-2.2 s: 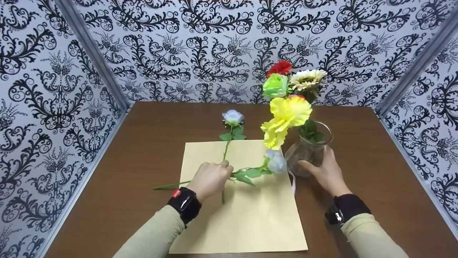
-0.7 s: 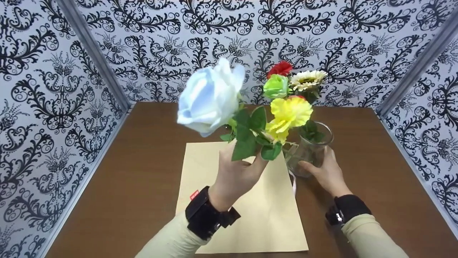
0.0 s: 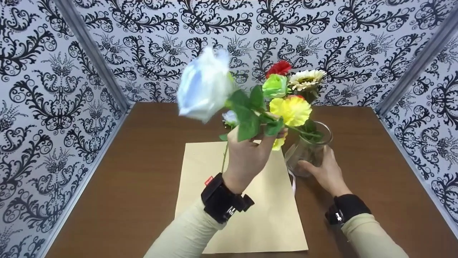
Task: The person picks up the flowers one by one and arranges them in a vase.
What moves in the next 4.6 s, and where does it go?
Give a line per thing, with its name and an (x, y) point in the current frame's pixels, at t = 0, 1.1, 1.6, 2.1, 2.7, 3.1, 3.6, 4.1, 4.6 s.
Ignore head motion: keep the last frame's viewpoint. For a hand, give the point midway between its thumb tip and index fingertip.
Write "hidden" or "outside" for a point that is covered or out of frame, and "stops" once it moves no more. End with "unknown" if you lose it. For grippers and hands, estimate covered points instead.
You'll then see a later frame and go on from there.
pale blue rose with dark leaves: (256, 116) (303, 123) (293, 118) (283, 106) (287, 100) stops
left hand: (282, 124) (303, 135) (302, 132) (295, 124) (293, 122) (283, 132) (256, 138) (231, 147) (224, 163)

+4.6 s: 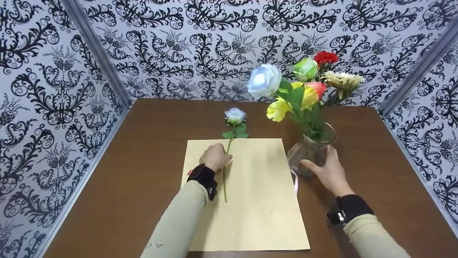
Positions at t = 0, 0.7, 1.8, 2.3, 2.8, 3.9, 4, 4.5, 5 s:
pale blue rose with lighter leaves: (231, 140) (234, 140) (235, 136) (242, 166) (239, 184) (239, 185) (238, 185) (240, 184) (244, 185)
left hand: (227, 160) (223, 169) (217, 169) (210, 188) (206, 198) (219, 188) (222, 187) (233, 186) (232, 186)

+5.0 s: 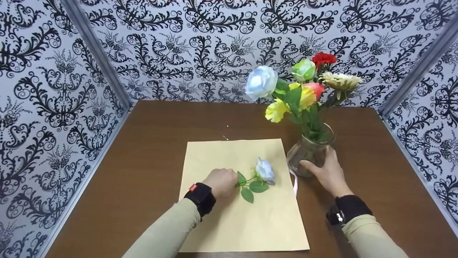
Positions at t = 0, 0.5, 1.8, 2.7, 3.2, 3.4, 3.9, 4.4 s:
pale blue rose with lighter leaves: (238, 183) (249, 178) (250, 112) (269, 114) (280, 121) (282, 121) (281, 112) (284, 106)
left hand: (231, 187) (245, 181) (258, 117) (275, 120) (287, 126) (291, 128) (291, 121) (293, 129)

